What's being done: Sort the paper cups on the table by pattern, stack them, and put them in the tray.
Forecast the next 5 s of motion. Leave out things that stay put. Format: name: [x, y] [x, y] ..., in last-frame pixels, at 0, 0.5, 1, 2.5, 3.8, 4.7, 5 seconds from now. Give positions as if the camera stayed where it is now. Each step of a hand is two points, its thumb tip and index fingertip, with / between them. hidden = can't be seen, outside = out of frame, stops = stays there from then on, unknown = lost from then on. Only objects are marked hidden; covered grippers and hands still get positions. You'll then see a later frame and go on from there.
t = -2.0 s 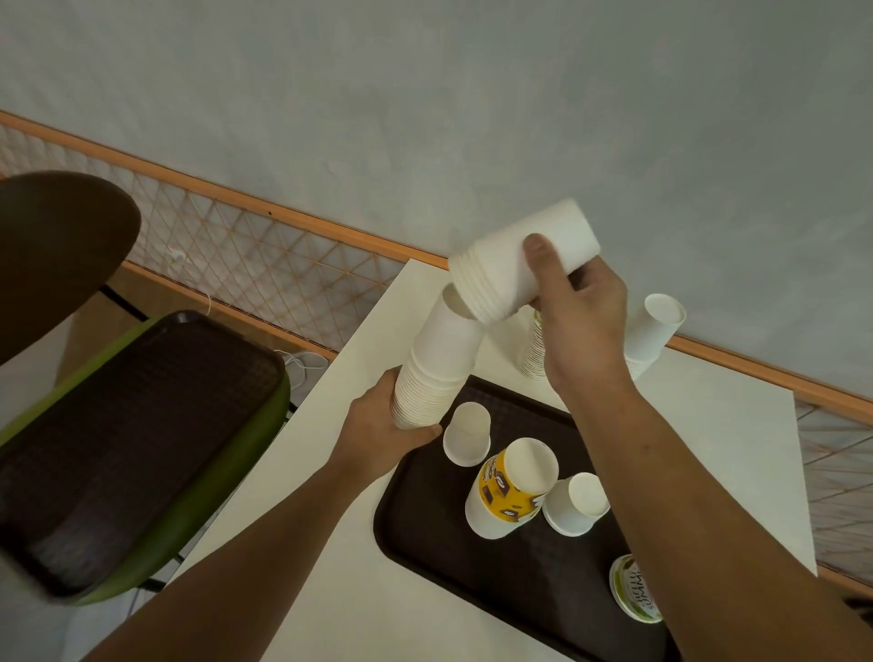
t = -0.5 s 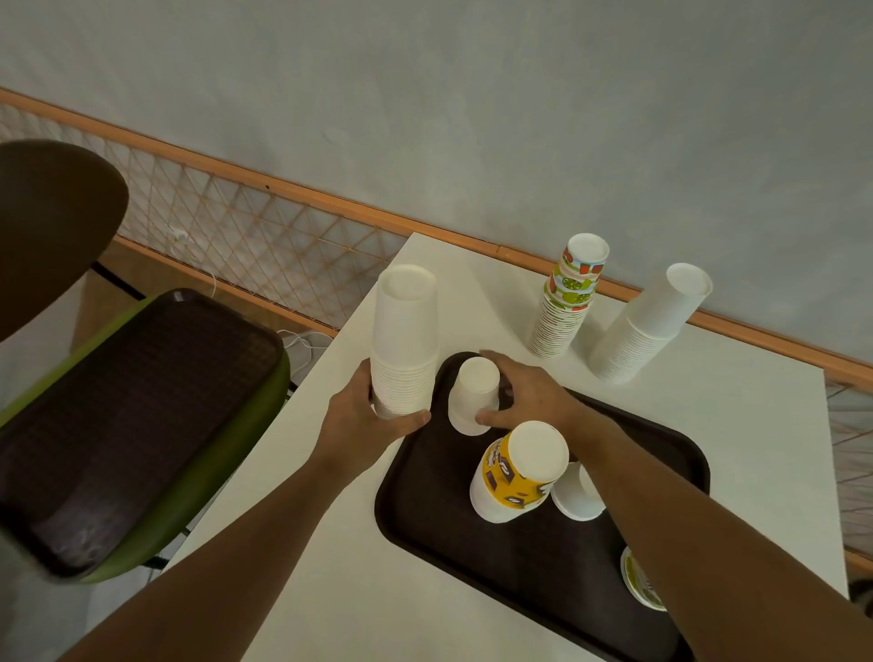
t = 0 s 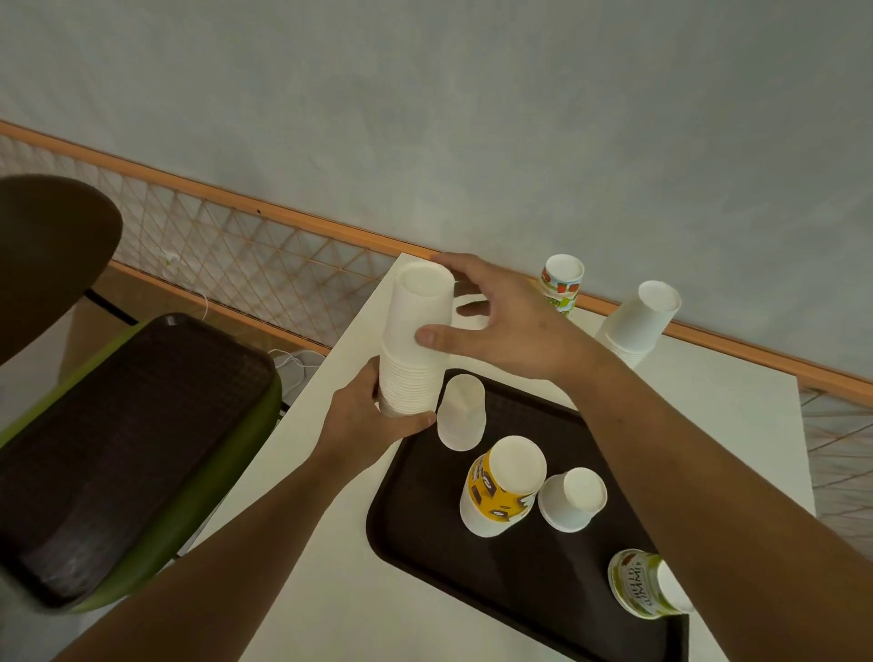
stack of white paper cups: [415, 338] [421, 337] [412, 376] [395, 367] [406, 351] [407, 379] [409, 364]
small bunch of white cups: hidden hidden [441, 284] [467, 373] [461, 403] stops
small bunch of white cups: hidden hidden hidden hidden hidden [411, 312] [478, 295]
left hand: [432, 416]/[399, 361] [436, 415]/[400, 358] [431, 419]/[396, 363] [421, 431]/[388, 372] [429, 417]/[398, 356] stops
right hand: [419, 328]/[427, 263] [408, 314]/[423, 265] [432, 271]/[452, 242] [453, 376]/[472, 338] [402, 364]/[401, 289] [430, 282]/[445, 265] [510, 260]/[501, 263]

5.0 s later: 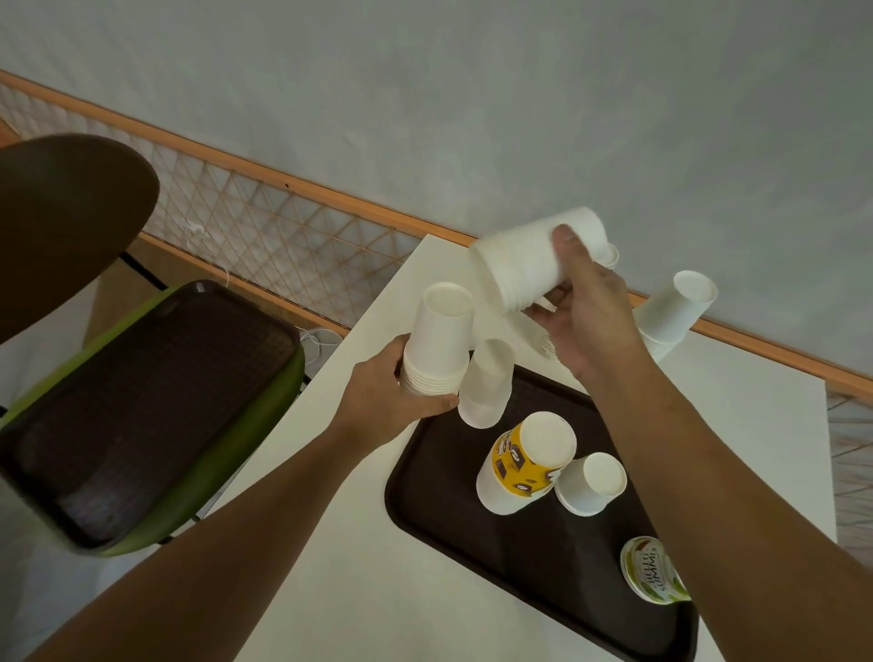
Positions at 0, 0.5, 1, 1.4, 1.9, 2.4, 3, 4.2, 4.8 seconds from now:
stack of white paper cups: [439, 338] [417, 345] [414, 349] [420, 344] [452, 328] [442, 356] [431, 349] [440, 318] [526, 273]
small bunch of white cups: [537, 258] [541, 324] [491, 362] [496, 368] [496, 368] [496, 368] hidden hidden hidden
small bunch of white cups: hidden hidden hidden hidden hidden [495, 269] [504, 324] hidden [498, 363]
left hand: [455, 398]/[427, 340] [438, 402]/[406, 345] [435, 407]/[404, 350] [441, 404]/[408, 346] [473, 389]/[442, 327] [460, 400]/[432, 348] [451, 402]/[421, 352] [466, 379]/[434, 318] [452, 342]/[444, 310]
right hand: [553, 237]/[542, 240] [543, 308]/[561, 295] [477, 368]/[494, 327] [511, 387]/[511, 311] [430, 325]/[442, 282] [486, 246]/[497, 248] [484, 322]/[511, 290] [418, 333]/[435, 283] [507, 279]/[530, 242]

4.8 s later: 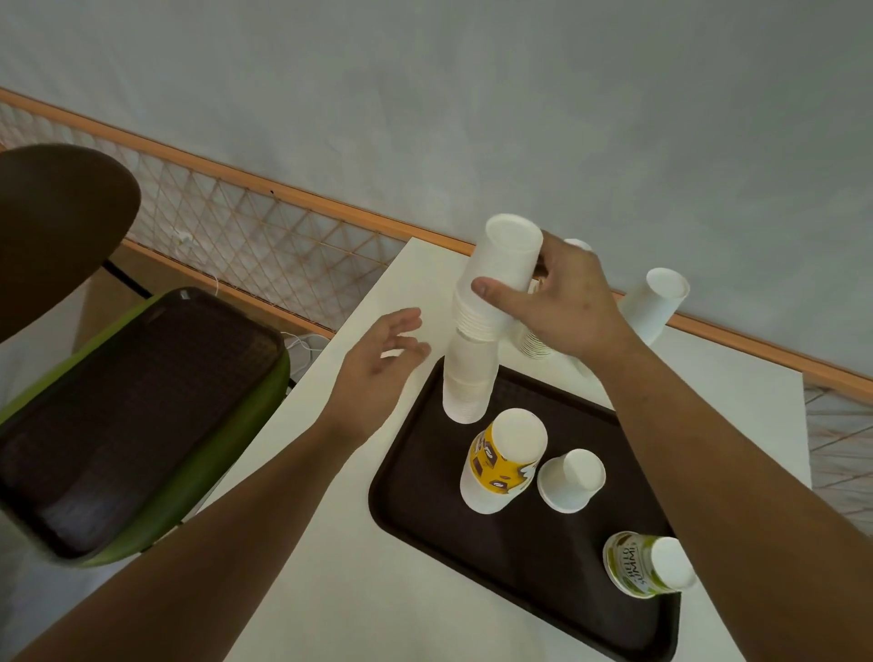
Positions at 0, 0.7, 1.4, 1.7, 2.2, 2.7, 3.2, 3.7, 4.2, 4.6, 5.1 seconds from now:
stack of white paper cups: [496, 273] [476, 333] [471, 357] [466, 360] [476, 361] stops
stack of fruit-print cups: [536, 334] [536, 334] [536, 334] [536, 334] [536, 334] [536, 334] [536, 334] [536, 334] [581, 292] [575, 291] [580, 282]
left hand: [427, 342]/[420, 311] [446, 301]/[454, 282] [476, 422]/[459, 378] [470, 425]/[455, 379] [410, 412]/[417, 363] [489, 269]/[500, 225] [679, 277]/[697, 230] [598, 269]/[620, 220] [576, 263]/[589, 239] [580, 267]/[587, 243] [592, 257]/[603, 232]
right hand: [476, 279]/[501, 243] [456, 343]/[476, 301] [456, 356]/[477, 310] [451, 360]/[470, 313] [526, 366]/[538, 303] [702, 421]/[717, 381] [740, 429]/[744, 399] [584, 377]/[598, 349] [537, 354]/[563, 325] [523, 341]/[555, 321] [518, 336]/[549, 315]

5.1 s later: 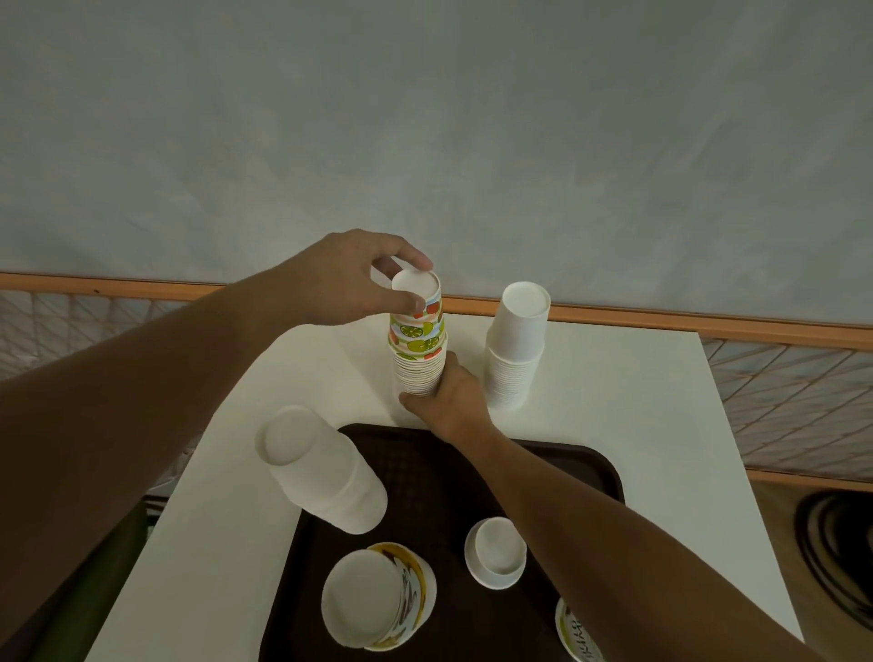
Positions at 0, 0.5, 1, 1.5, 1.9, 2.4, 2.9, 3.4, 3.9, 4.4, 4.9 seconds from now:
stack of fruit-print cups: [417, 336] [485, 317] [733, 431] [651, 626] outside outside outside outside outside outside outside
left hand: [425, 301]/[432, 266] [524, 216]/[499, 175] outside/[697, 431] outside/[615, 606] outside/[594, 647] outside/[581, 629] outside/[567, 612] outside/[568, 640] outside/[562, 643] outside/[512, 660] outside
right hand: [399, 394]/[429, 357] [446, 405]/[476, 338] [684, 597]/[672, 473] outside/[769, 514] outside/[651, 600] outside/[695, 564] [774, 643]/[756, 536] [855, 562]/[831, 515] [851, 536]/[800, 482] [764, 615]/[765, 561] [596, 651]/[623, 583]

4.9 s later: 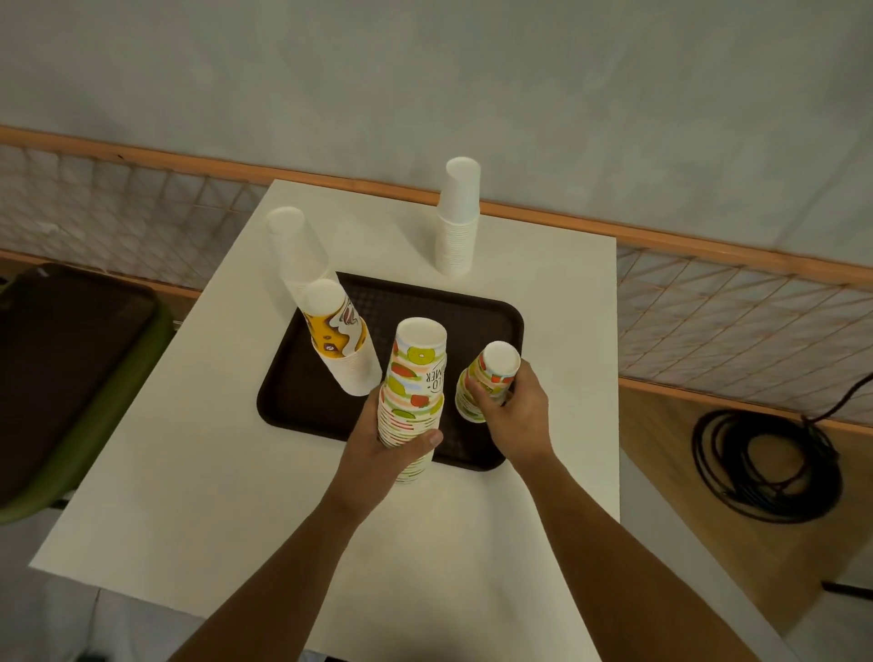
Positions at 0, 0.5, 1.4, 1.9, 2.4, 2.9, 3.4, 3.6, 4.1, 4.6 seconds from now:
stack of fruit-print cups: [412, 394] [414, 389] [434, 389] [413, 398] [406, 381] [424, 373] [444, 361] [436, 402] [426, 389] [409, 378]
small bunch of fruit-print cups: [488, 378] [474, 398] [474, 398] [474, 398] hidden hidden hidden hidden hidden hidden
small bunch of fruit-print cups: hidden hidden [447, 340] [541, 302] [479, 373] [486, 391] [486, 391] [486, 391] [486, 391] hidden
small bunch of fruit-print cups: hidden hidden hidden hidden hidden hidden hidden [461, 315] [572, 281] [484, 356]
left hand: [438, 433]/[408, 383] [436, 430]/[411, 380] [459, 422]/[440, 372] [437, 422]/[414, 381] [428, 402]/[411, 363] [440, 392]/[431, 360] [465, 421]/[446, 373] [463, 426]/[445, 375] [451, 429]/[431, 381] [435, 414]/[418, 370]
right hand: [471, 384]/[499, 358] [464, 409]/[504, 358] [432, 338]/[450, 312] [534, 290]/[547, 279] [460, 387]/[492, 356] [453, 334]/[468, 299] [428, 331]/[441, 308] [444, 306]/[459, 290] [568, 263]/[571, 265] [463, 368]/[495, 336]

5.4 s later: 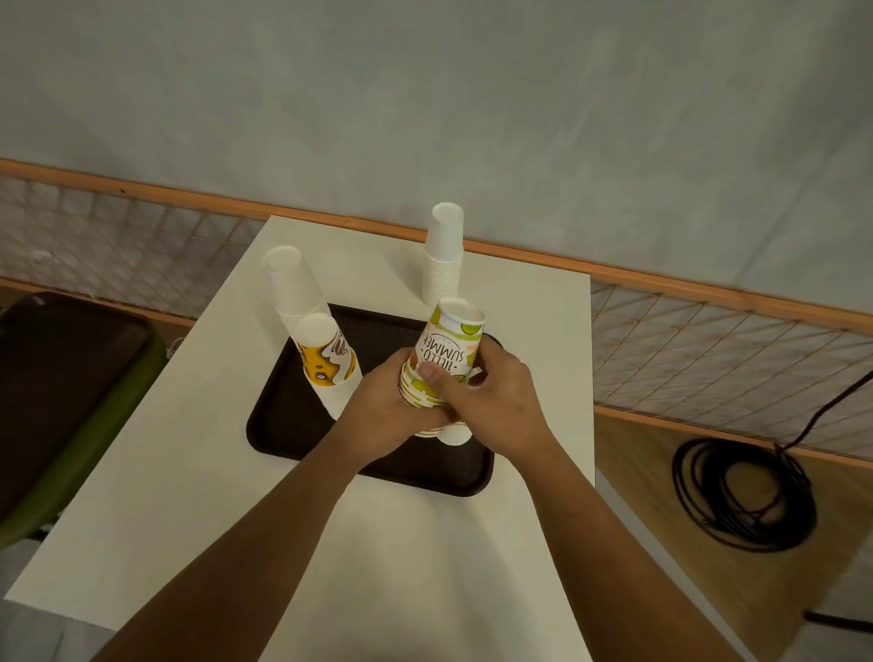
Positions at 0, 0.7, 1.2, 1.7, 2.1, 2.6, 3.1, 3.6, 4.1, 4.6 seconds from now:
stack of fruit-print cups: [442, 358] [478, 355] [465, 385] stops
stack of white paper cups: [443, 252] [443, 252] [443, 252] [443, 252] [443, 252] [443, 252] [444, 250] [446, 230] [456, 228] [432, 270]
left hand: [458, 412]/[441, 355] [421, 346]/[424, 324] [455, 365]/[457, 340] [451, 352]/[446, 326] [412, 240]/[413, 229] [431, 286]/[401, 266] [464, 293]/[430, 272] [462, 285]/[426, 256] [471, 292]/[431, 269] [448, 345]/[401, 314]
right hand: [425, 367]/[443, 339] [462, 364]/[490, 333] [447, 393]/[473, 359] [464, 419]/[485, 351] [560, 288]/[571, 253] [454, 254]/[482, 226] [432, 249]/[452, 225] [437, 229]/[457, 205] [453, 213]/[467, 192] [428, 247]/[441, 225]

